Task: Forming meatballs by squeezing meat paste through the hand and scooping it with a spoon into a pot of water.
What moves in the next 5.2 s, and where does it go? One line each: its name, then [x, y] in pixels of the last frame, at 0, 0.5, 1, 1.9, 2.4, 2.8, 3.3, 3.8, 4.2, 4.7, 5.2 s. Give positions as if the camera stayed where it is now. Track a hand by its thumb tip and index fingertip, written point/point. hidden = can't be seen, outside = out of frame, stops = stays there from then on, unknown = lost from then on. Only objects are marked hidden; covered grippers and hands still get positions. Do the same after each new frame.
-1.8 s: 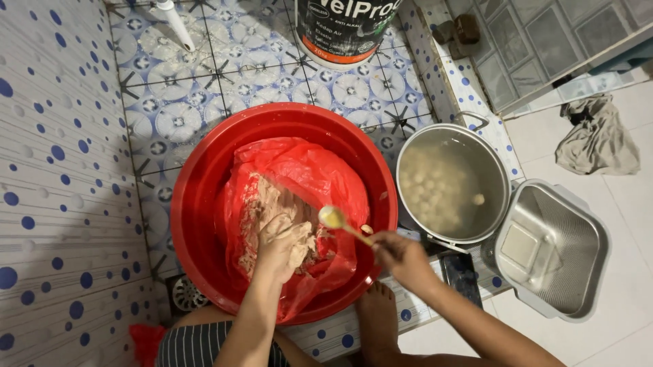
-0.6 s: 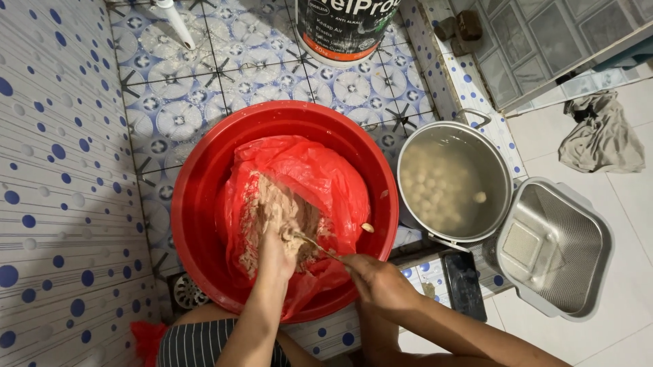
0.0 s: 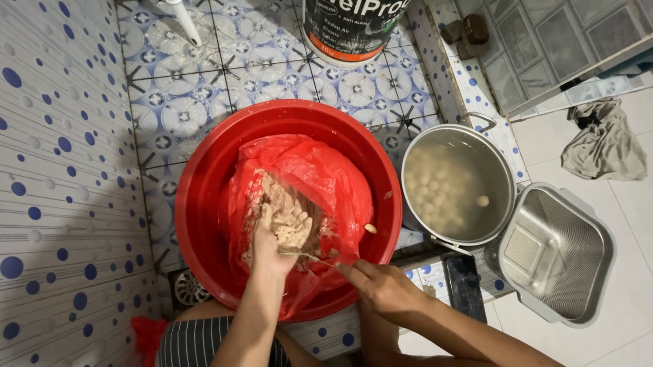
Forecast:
gold metal spoon: [308, 256] [326, 244] [354, 225] stops
handful of beige meat paste: [291, 228] [305, 229] [292, 223] [297, 225] [294, 228] [294, 227] [291, 228] [299, 227] stops
left hand: [270, 209]/[289, 198] [298, 211]/[307, 218] [316, 220]/[307, 213] [313, 222]/[315, 219] [314, 227]/[302, 239] [312, 219]/[310, 232] [315, 226]/[292, 241] [318, 226]/[316, 218] [316, 229]/[298, 241] [312, 231]/[309, 238] [317, 235]/[311, 229]
right hand: [361, 280]/[341, 263] [372, 274]/[350, 253] [383, 251]/[373, 243] stops

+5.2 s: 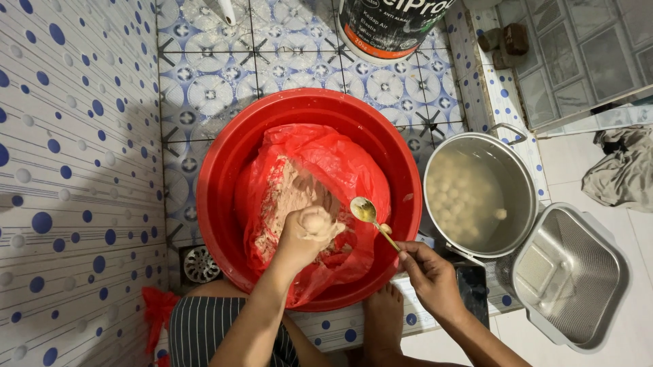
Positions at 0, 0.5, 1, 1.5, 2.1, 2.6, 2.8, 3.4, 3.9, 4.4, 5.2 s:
gold metal spoon: [377, 224] [379, 220] [380, 210] [364, 213] [351, 221] [346, 232] [350, 237] [458, 188] [449, 197] [492, 200] [489, 194]
handful of beige meat paste: [317, 223] [324, 223] [323, 224] [327, 226] [327, 234] [320, 237] [317, 233] [309, 222] [303, 215] [308, 219] [314, 233]
left hand: [338, 229]/[332, 223] [330, 208]/[338, 226] [343, 235]/[341, 230] [343, 219]/[334, 237] [347, 232]/[345, 231] [334, 232]/[331, 232] [326, 231]/[322, 229] [317, 226]/[313, 231] [319, 216]/[316, 218] [318, 224]/[317, 224] [321, 242]/[318, 208]
right hand: [403, 255]/[394, 248] [405, 251]/[396, 241] [411, 245]/[400, 230] [401, 249]/[392, 232] [392, 257]/[381, 238] [378, 259]/[365, 253] [386, 257]/[376, 257] [470, 210]/[468, 202] [467, 212]/[463, 207] [509, 222]/[501, 212] [506, 220]/[502, 215]

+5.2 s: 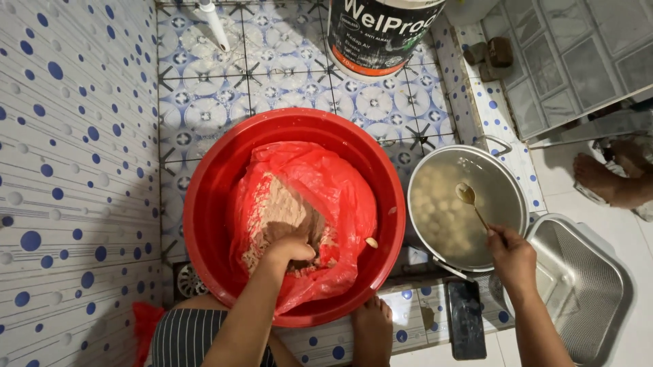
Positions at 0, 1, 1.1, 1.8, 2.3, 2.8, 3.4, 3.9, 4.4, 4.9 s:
gold metal spoon: [474, 208] [471, 205] [477, 201] [387, 239] [366, 251] stops
handful of beige meat paste: [299, 250] [292, 247] [290, 230] [279, 224] [280, 234] [287, 234] stops
left hand: [304, 258]/[305, 225] [302, 265]/[295, 252] [305, 249]/[301, 228] [291, 223]/[288, 209] [294, 231]/[282, 216] [302, 227]/[303, 220] [307, 238]/[297, 223] [308, 238]/[305, 223] [305, 230]/[303, 231] [310, 241]/[305, 232]
right hand: [492, 234]/[489, 228] [488, 233]/[483, 226] [491, 232]/[485, 226] [410, 271]/[399, 270] [391, 279]/[381, 279] stops

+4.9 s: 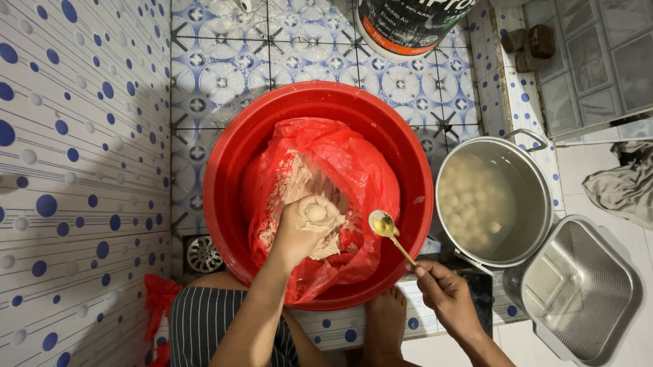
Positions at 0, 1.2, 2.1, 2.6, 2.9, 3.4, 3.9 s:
gold metal spoon: [394, 240] [356, 223] [365, 234] [478, 198] [480, 189] [371, 249] [372, 247]
handful of beige meat paste: [318, 219] [333, 241] [327, 230] [320, 224] [322, 226] [334, 232] [345, 221]
small beige meatball: hidden [326, 221] [347, 220] [466, 185] hidden hidden hidden
left hand: [339, 224]/[335, 215] [349, 233]/[343, 229] [328, 227]/[329, 229] [325, 230]/[317, 235] [331, 221]/[324, 229] [334, 207]/[322, 210] [367, 226]/[361, 215]
right hand: [419, 270]/[406, 269] [402, 261]/[386, 240] [399, 259]/[388, 256] [488, 225]/[485, 218] [491, 215]/[487, 207] [390, 270]/[382, 260] [398, 266]/[384, 260]

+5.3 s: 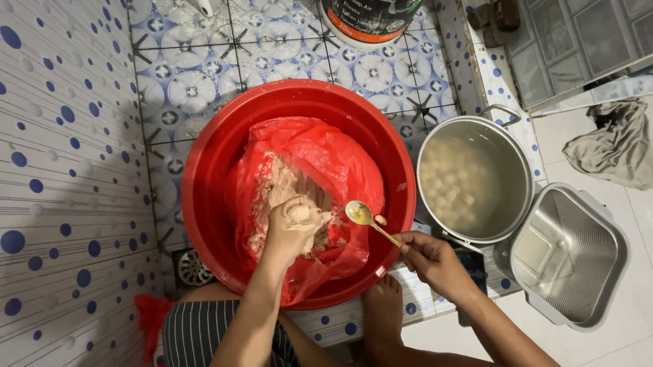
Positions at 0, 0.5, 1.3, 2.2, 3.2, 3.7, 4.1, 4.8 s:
gold metal spoon: [373, 225] [373, 226] [372, 227] [374, 223] [336, 218] [340, 230] [426, 194] [423, 198]
handful of beige meat paste: [302, 215] [307, 218] [311, 217] [309, 220] [316, 234] [316, 231] [311, 219] [317, 220]
small beige meatball: hidden hidden hidden [307, 210] [309, 218] [322, 221] [417, 180] hidden
left hand: [328, 222]/[315, 211] [316, 213]/[315, 226] [327, 219]/[324, 208] [333, 227]/[323, 214] [335, 228]/[332, 224] [323, 235]/[320, 228] [317, 223]/[314, 226] [326, 221]/[321, 224]
right hand: [404, 246]/[389, 243] [402, 246]/[387, 244] [401, 247]/[386, 245] [402, 246]/[388, 240] [378, 253]/[360, 231] [371, 250]/[357, 247] [451, 221]/[444, 217] [447, 230]/[440, 217]

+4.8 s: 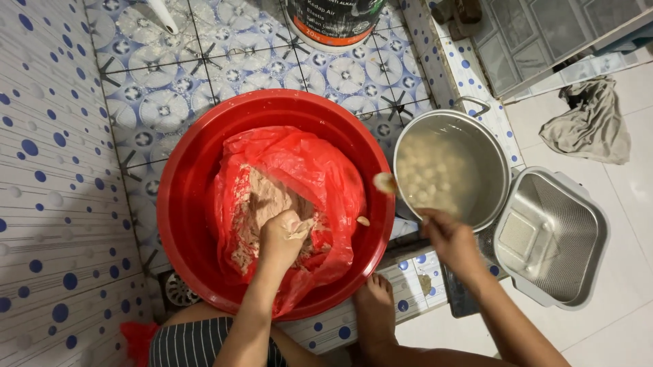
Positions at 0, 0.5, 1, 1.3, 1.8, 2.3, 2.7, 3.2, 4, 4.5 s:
gold metal spoon: [399, 196] [332, 239] [335, 230] [320, 244] [329, 255] [331, 245] [372, 225] [485, 245] [527, 238] [384, 188]
handful of beige meat paste: [297, 228] [301, 229] [296, 250] [297, 263] [293, 236] [294, 222] [255, 216] [278, 224] [286, 226] [289, 225]
left hand: [306, 229]/[301, 232] [299, 230]/[298, 213] [301, 220]/[303, 218] [303, 212]/[293, 219] [268, 206]/[285, 199] [308, 211]/[311, 213] [276, 220]/[271, 209] [269, 203]/[287, 211] [292, 214]/[293, 215] [300, 218]/[302, 213]
right hand: [425, 226]/[417, 214] [363, 262]/[350, 249] [367, 254]/[352, 241] [373, 261]/[349, 247] [359, 268]/[348, 265] [363, 259]/[353, 258] [372, 286]/[359, 291] [356, 291]/[352, 276] [357, 291]/[354, 275] [408, 242]/[424, 268]

